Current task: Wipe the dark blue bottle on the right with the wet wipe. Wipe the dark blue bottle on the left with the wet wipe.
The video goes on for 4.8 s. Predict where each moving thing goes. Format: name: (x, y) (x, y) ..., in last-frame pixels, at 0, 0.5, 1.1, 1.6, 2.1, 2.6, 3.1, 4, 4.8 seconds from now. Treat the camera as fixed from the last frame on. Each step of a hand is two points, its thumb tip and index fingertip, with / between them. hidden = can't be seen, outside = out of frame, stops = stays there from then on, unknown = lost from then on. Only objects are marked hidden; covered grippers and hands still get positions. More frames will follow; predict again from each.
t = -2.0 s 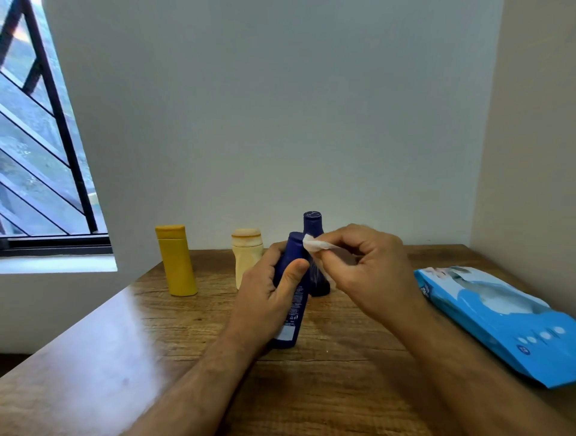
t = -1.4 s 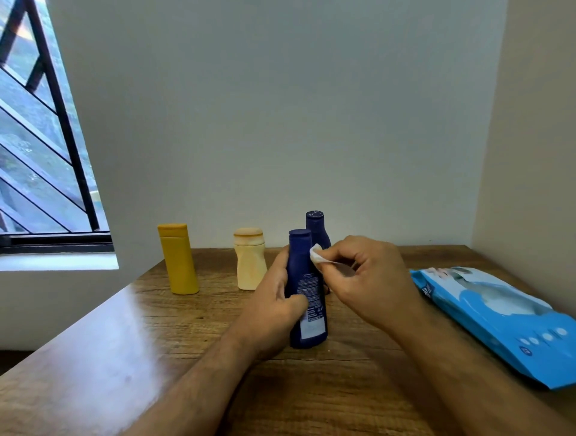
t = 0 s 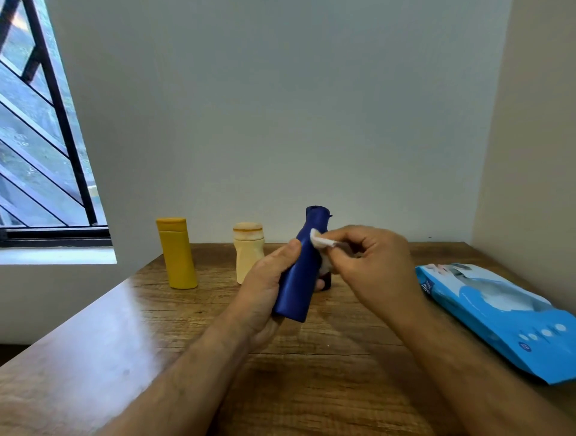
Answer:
dark blue bottle: (302, 265) (308, 276) (302, 266) (358, 275) (390, 254) (392, 252) (386, 250) (388, 237) (388, 237)
dark blue bottle: (325, 280) (325, 280) (325, 280) (325, 280) (325, 280) (325, 280) (325, 280) (325, 280) (308, 266)
white wet wipe: (322, 241) (325, 240) (325, 252) (374, 239) (418, 228) (410, 224) (384, 235) (362, 241) (337, 248)
left hand: (298, 243)/(319, 247) (299, 249)/(321, 254) (312, 260)/(319, 242) (349, 281)/(341, 253) (379, 267)/(367, 246) (380, 269)/(367, 248) (367, 283)/(359, 271) (343, 255)/(290, 227) (337, 278)/(314, 240)
right hand: (319, 239)/(315, 237) (336, 240)/(319, 229) (330, 250)/(318, 246) (365, 236)/(364, 239) (418, 222)/(412, 224) (407, 221)/(404, 219) (374, 233)/(375, 232) (353, 240)/(349, 239) (335, 248)/(329, 244)

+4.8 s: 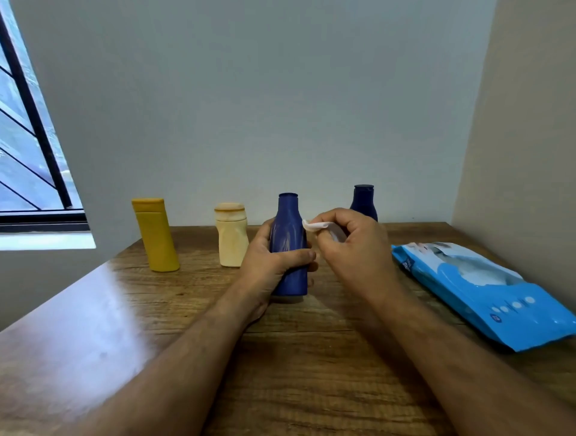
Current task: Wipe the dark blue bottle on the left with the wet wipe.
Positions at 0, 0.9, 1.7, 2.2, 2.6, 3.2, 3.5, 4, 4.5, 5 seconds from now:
white wet wipe: (319, 227) (297, 268) (303, 250) (288, 278) (297, 250) (307, 238) (308, 239) (295, 266) (286, 279) (303, 241)
left hand: (319, 256)/(297, 220) (262, 217)/(283, 215) (276, 221)/(301, 219) (267, 217)/(290, 211) (284, 222)/(304, 209) (297, 228)/(307, 235) (277, 220)/(301, 224) (269, 221)/(286, 217) (278, 225)/(296, 210) (292, 228)/(300, 223)
right hand: (317, 226)/(310, 222) (297, 265)/(284, 261) (298, 247)/(292, 243) (285, 276)/(277, 273) (290, 248)/(286, 246) (304, 237)/(296, 235) (306, 238)/(297, 235) (295, 262)/(284, 259) (287, 274)/(274, 272) (296, 237)/(290, 237)

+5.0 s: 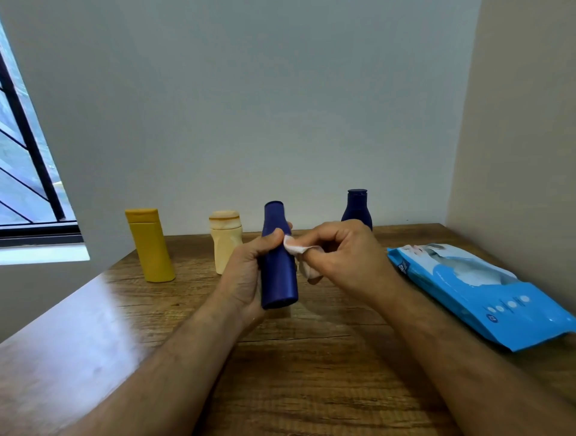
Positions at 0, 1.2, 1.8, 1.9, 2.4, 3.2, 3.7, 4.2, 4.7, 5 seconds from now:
dark blue bottle: (278, 256) (302, 253) (290, 246) (293, 247) (299, 246) (295, 256) (291, 249) stops
white wet wipe: (299, 248) (313, 229) (318, 215) (313, 226) (316, 221) (319, 223) (319, 217) (323, 225) (323, 214) (324, 211)
left hand: (288, 236)/(295, 230) (301, 243)/(309, 218) (321, 258)/(289, 213) (324, 262)/(290, 212) (320, 267)/(294, 211) (302, 243)/(308, 224) (298, 275)/(301, 224) (295, 273)/(297, 222) (301, 272)/(297, 219) (298, 271)/(295, 217)
right hand: (292, 245)/(285, 245) (313, 229)/(306, 224) (321, 214)/(312, 203) (314, 225)/(304, 214) (324, 222)/(313, 207) (324, 224)/(313, 215) (323, 221)/(312, 209) (322, 225)/(315, 215) (321, 216)/(315, 204) (324, 212)/(316, 200)

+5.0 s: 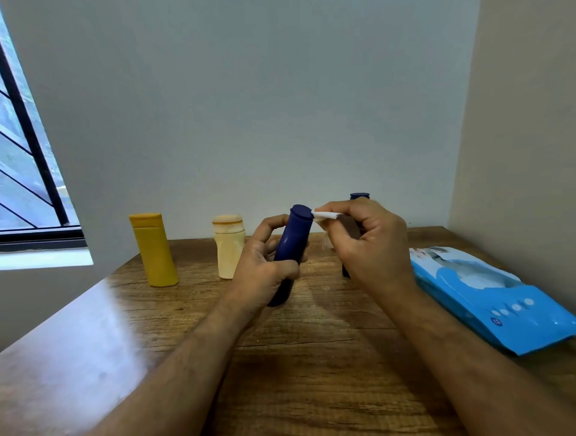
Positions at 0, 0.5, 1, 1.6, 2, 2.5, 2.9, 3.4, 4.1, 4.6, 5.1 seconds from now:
dark blue bottle: (289, 253) (298, 259) (292, 250) (297, 237) (286, 242) (287, 244) (288, 243) (290, 247) (277, 242) (290, 240) (288, 253)
white wet wipe: (326, 215) (307, 230) (314, 234) (327, 246) (312, 223) (312, 231) (317, 226) (314, 235) (311, 250) (319, 236) (314, 234)
left hand: (301, 275)/(298, 221) (313, 252)/(312, 224) (284, 224)/(291, 223) (312, 254)/(302, 228) (301, 257)/(292, 231) (297, 262)/(292, 231) (302, 259)/(297, 229) (305, 262)/(302, 233) (285, 230)/(252, 198) (283, 251)/(294, 220) (302, 251)/(303, 243)
right hand: (326, 216)/(318, 205) (313, 229)/(303, 215) (313, 229)/(305, 224) (317, 232)/(310, 227) (312, 225)/(303, 213) (312, 234)/(302, 221) (313, 228)/(308, 219) (313, 238)/(305, 225) (303, 248)/(298, 246) (314, 229)/(308, 218) (310, 230)/(302, 224)

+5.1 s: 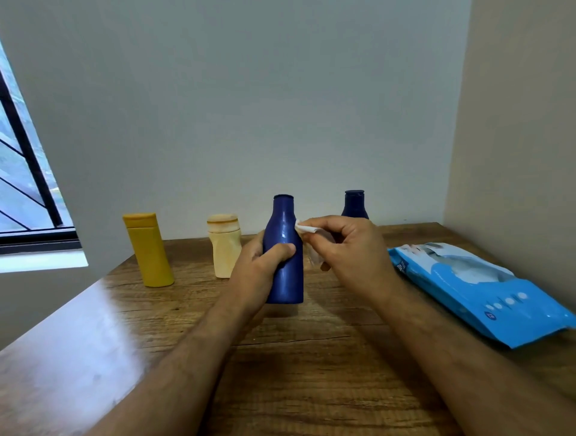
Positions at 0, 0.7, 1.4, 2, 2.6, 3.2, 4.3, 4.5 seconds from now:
dark blue bottle: (284, 251) (287, 255) (274, 257) (299, 252) (291, 256) (304, 265) (284, 247) (285, 244)
white wet wipe: (310, 231) (295, 258) (298, 255) (304, 250) (303, 239) (317, 226) (311, 253) (310, 255)
left hand: (297, 248)/(298, 241) (275, 240)/(299, 241) (290, 237)/(292, 235) (283, 238)/(295, 219) (289, 235)/(302, 241) (299, 278)/(302, 235) (305, 269)/(266, 243) (305, 267)/(272, 250)
right hand: (305, 227)/(297, 221) (287, 257)/(282, 252) (289, 254)/(284, 251) (295, 248)/(291, 246) (300, 238)/(291, 232) (314, 223)/(309, 219) (315, 253)/(299, 249) (312, 254)/(297, 250)

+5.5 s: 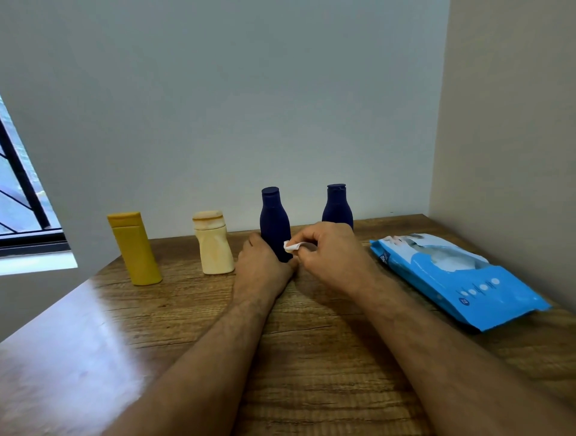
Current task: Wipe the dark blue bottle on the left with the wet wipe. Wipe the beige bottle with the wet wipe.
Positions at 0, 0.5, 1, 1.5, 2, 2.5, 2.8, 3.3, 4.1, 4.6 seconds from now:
dark blue bottle: (275, 228) (262, 219) stops
beige bottle: (213, 243) (213, 243) (213, 243) (215, 237) (226, 238) (232, 234) (230, 238) (222, 238) (230, 242) (229, 242)
white wet wipe: (294, 246) (289, 254) (239, 247) (235, 248) (250, 228) (250, 230) (245, 263) (232, 278) stops
left hand: (297, 258)/(262, 237) (280, 281)/(251, 246) (232, 241)/(174, 223) (235, 236)/(205, 229) (241, 232)/(247, 224) (204, 210)/(243, 217) (208, 218)/(241, 226) (202, 215)/(237, 226) (212, 221)/(249, 229) (210, 221)/(247, 231)
right hand: (296, 247)/(284, 242) (291, 252)/(278, 248) (244, 245)/(230, 243) (238, 245)/(227, 240) (257, 228)/(246, 214) (256, 228)/(244, 217) (245, 262)/(231, 258) (232, 277)/(216, 270) stops

